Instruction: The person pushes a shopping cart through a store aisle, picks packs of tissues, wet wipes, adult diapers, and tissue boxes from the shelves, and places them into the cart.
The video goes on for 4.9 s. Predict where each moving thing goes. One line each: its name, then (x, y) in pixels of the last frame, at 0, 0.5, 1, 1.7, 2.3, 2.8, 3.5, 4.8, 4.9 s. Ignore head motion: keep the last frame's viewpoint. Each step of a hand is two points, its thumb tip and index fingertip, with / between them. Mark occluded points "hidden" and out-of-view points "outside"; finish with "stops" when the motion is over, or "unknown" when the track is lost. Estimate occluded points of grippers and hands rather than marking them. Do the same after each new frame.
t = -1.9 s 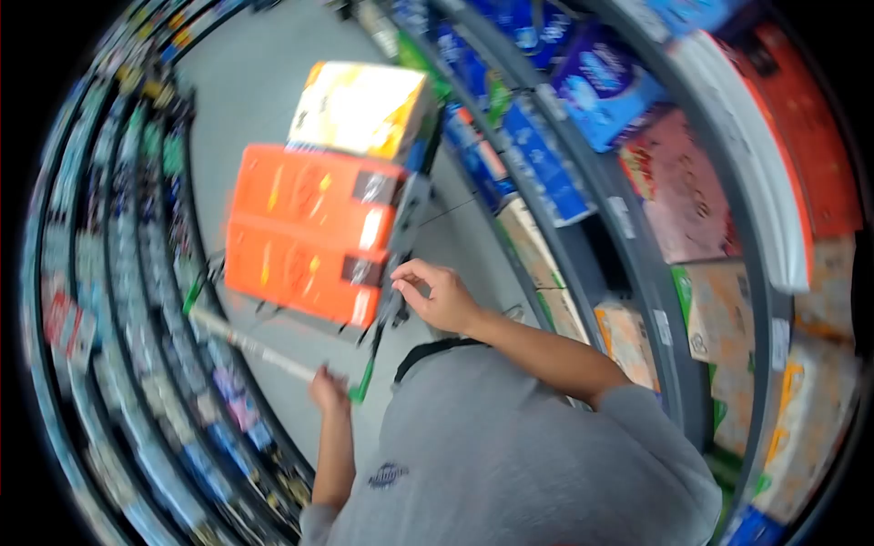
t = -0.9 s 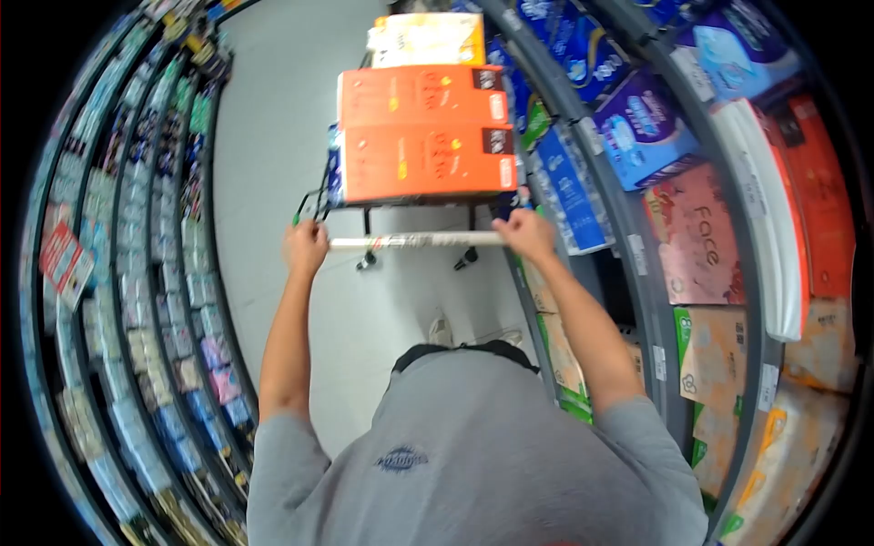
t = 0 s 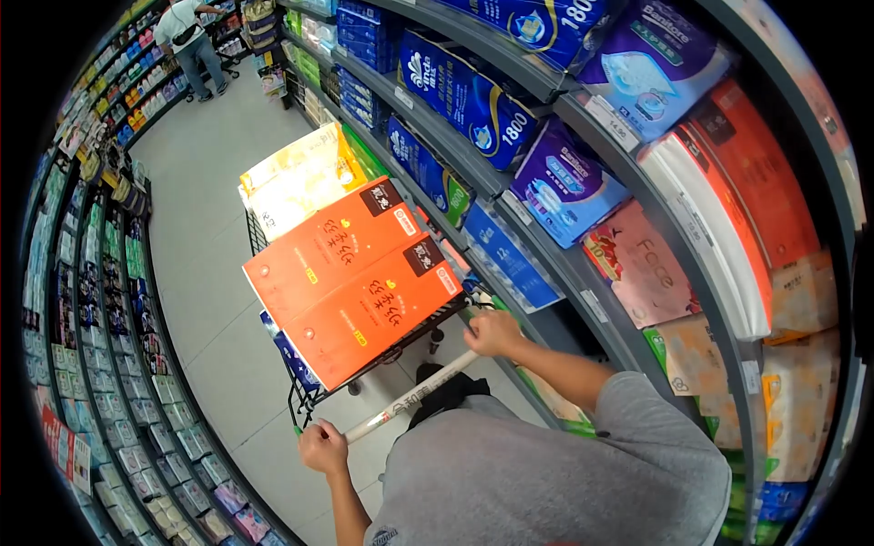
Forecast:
shopping cart with green-ended handle: (369, 328) (322, 275) (297, 230) (281, 184) (268, 155) (261, 132) (257, 112) (264, 102) (264, 102)
left hand: (320, 422)/(325, 437) (272, 359)/(275, 375) (250, 292)/(251, 305) (230, 226)/(228, 238) (222, 185)/(220, 195) (217, 158)/(215, 166) (214, 134)/(212, 142) outside outside
right hand: (467, 335)/(481, 337) (408, 273)/(424, 276) (368, 206)/(381, 208) (336, 157)/(346, 158) (314, 119)/(323, 122) (303, 97)/(310, 100) (294, 80)/(301, 82) outside outside

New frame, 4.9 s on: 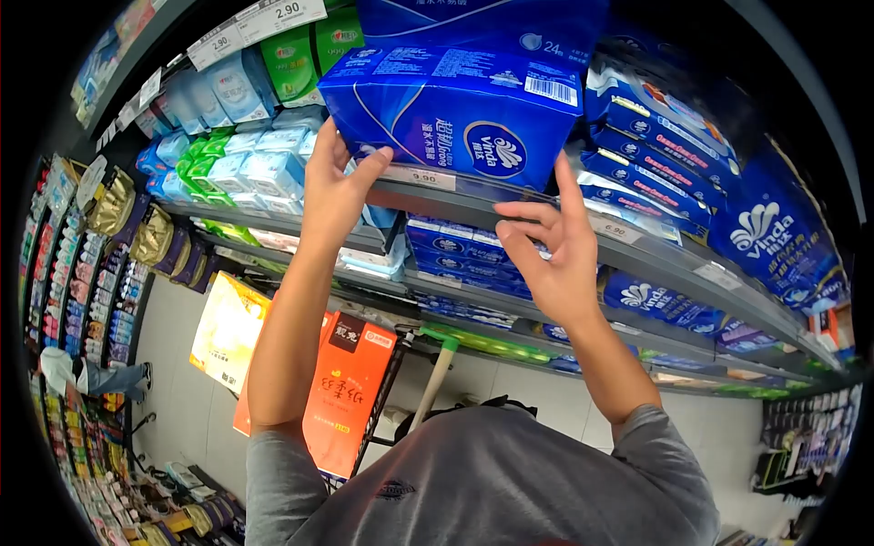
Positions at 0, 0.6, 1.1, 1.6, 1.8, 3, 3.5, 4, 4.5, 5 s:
shopping cart with green-ended handle: (358, 396) (358, 396) (358, 396) (358, 396) (358, 396) (358, 396) (358, 396) (362, 420) stops
blue Vinda tissue pack: (453, 117) (457, 104) (414, 178) (307, 364) (305, 414) (296, 456) (283, 499) (265, 521) (275, 494) (280, 490)
left hand: (386, 148)/(364, 111) (361, 114)/(341, 83) (303, 227)/(269, 181) (328, 412)/(309, 387) (350, 444)/(334, 425) (331, 464)/(320, 467) (316, 495)/(313, 487) (289, 509)/(283, 521) (306, 472)/(276, 492) (296, 486)/(295, 489)
right hand: (507, 226)/(561, 153) (517, 217)/(561, 126) (505, 276)/(546, 181) (369, 346)/(345, 288) (334, 382)/(301, 358) (365, 434)/(353, 421) (350, 475)/(324, 442) (358, 444)/(350, 434) (372, 436)/(362, 430) (373, 438)/(362, 430)

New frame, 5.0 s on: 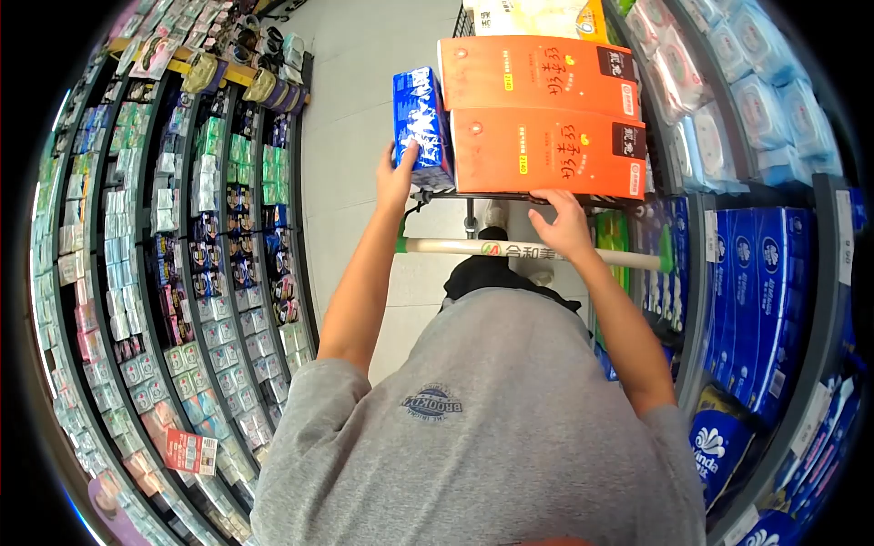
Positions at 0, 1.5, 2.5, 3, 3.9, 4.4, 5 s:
shopping cart with green-ended handle: (533, 191) (553, 188) stops
blue Vinda tissue pack: (421, 126) (490, 116) stops
blue Vinda tissue pack: hidden hidden hidden hidden (588, 154) (492, 112) (486, 135)

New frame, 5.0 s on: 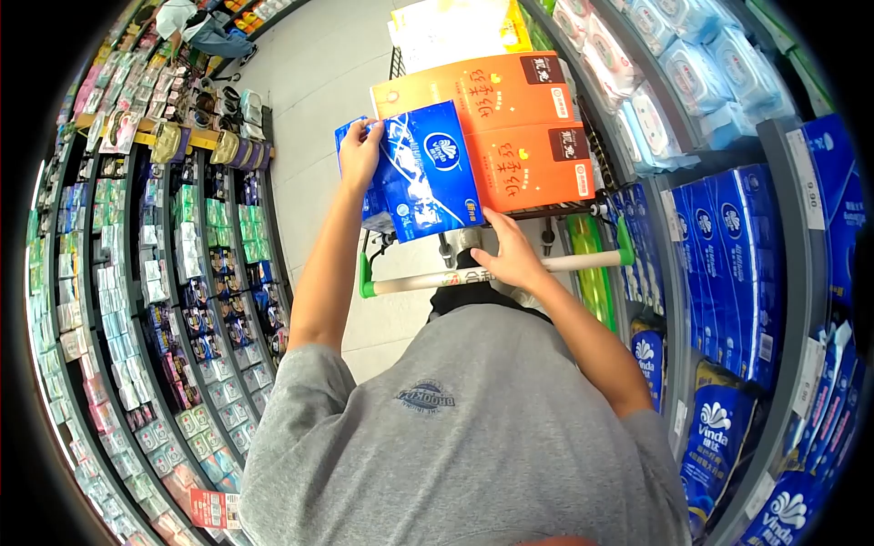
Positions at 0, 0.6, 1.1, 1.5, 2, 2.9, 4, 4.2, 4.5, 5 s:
blue Vinda tissue pack: (429, 171) (437, 175) (480, 197) stops
blue Vinda tissue pack: (836, 177) (836, 177) (836, 177) hidden hidden (591, 122) (551, 153) (553, 154) (552, 153) (562, 159)
left hand: (380, 125)/(375, 121) (402, 142)/(384, 120) (633, 111)/(646, 83) unknown
right hand: (475, 252)/(487, 208) (487, 272)/(493, 241) (686, 231)/(707, 207) unknown

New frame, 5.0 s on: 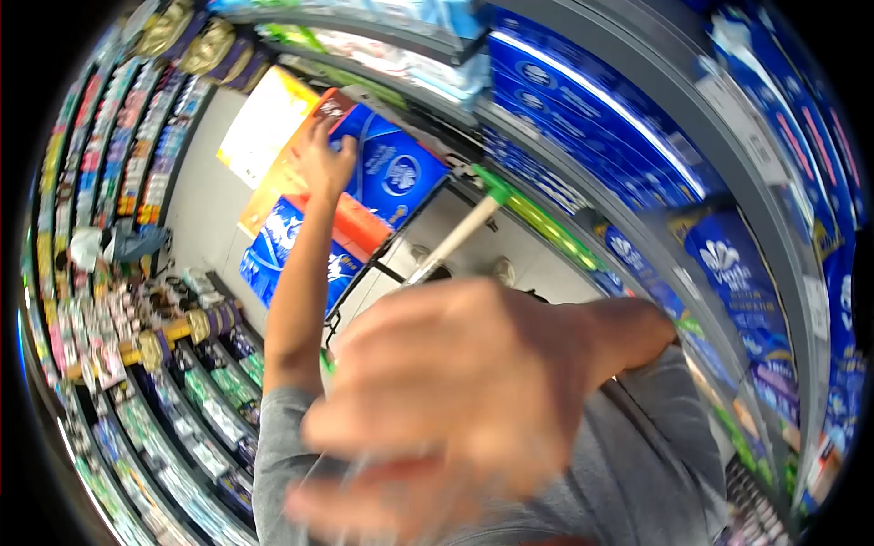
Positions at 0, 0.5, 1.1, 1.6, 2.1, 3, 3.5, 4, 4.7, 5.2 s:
blue cartoon-printed wet wipes pack: hidden hidden hidden hidden (303, 156) (247, 216) (243, 223) stops
left hand: (347, 138)/(334, 118) (489, 57)/(506, 30) unknown
right hand: (372, 463)/(343, 473) (742, 479)/(751, 465) unknown

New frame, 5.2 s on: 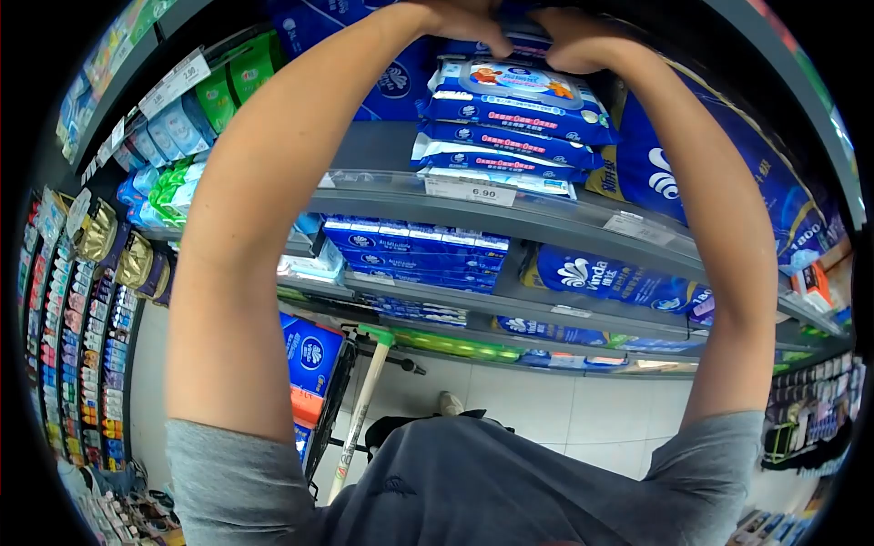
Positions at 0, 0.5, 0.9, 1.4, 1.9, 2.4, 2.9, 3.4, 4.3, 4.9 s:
blue cartoon-printed wet wipes pack: (522, 30) (290, 215) (209, 321) (216, 346) (223, 346) (230, 336) hidden hidden hidden hidden
blue cartoon-printed wet wipes pack: (522, 93) (522, 93) (522, 93) (522, 93) (522, 93) (522, 93) (522, 93) (526, 97) (525, 88) (238, 292)
left hand: (498, 52)/(491, 12) (282, 233)/(245, 166) (221, 334)/(199, 298) (235, 363)/(208, 337) (242, 365)/(218, 343) (241, 363)/(222, 344) (268, 231)/(265, 210) (526, 123)/(489, 54) (452, 142)/(432, 67) (233, 340)/(195, 310)
right hand: (558, 57)/(548, 30) (401, 193)/(326, 131) (246, 304)/(208, 284) (237, 327)/(212, 324) (243, 324)/(219, 322) (214, 398)/(190, 386) (333, 442)/(302, 440) (609, 424)/(627, 449) (536, 132)/(498, 53) (246, 301)/(203, 291)

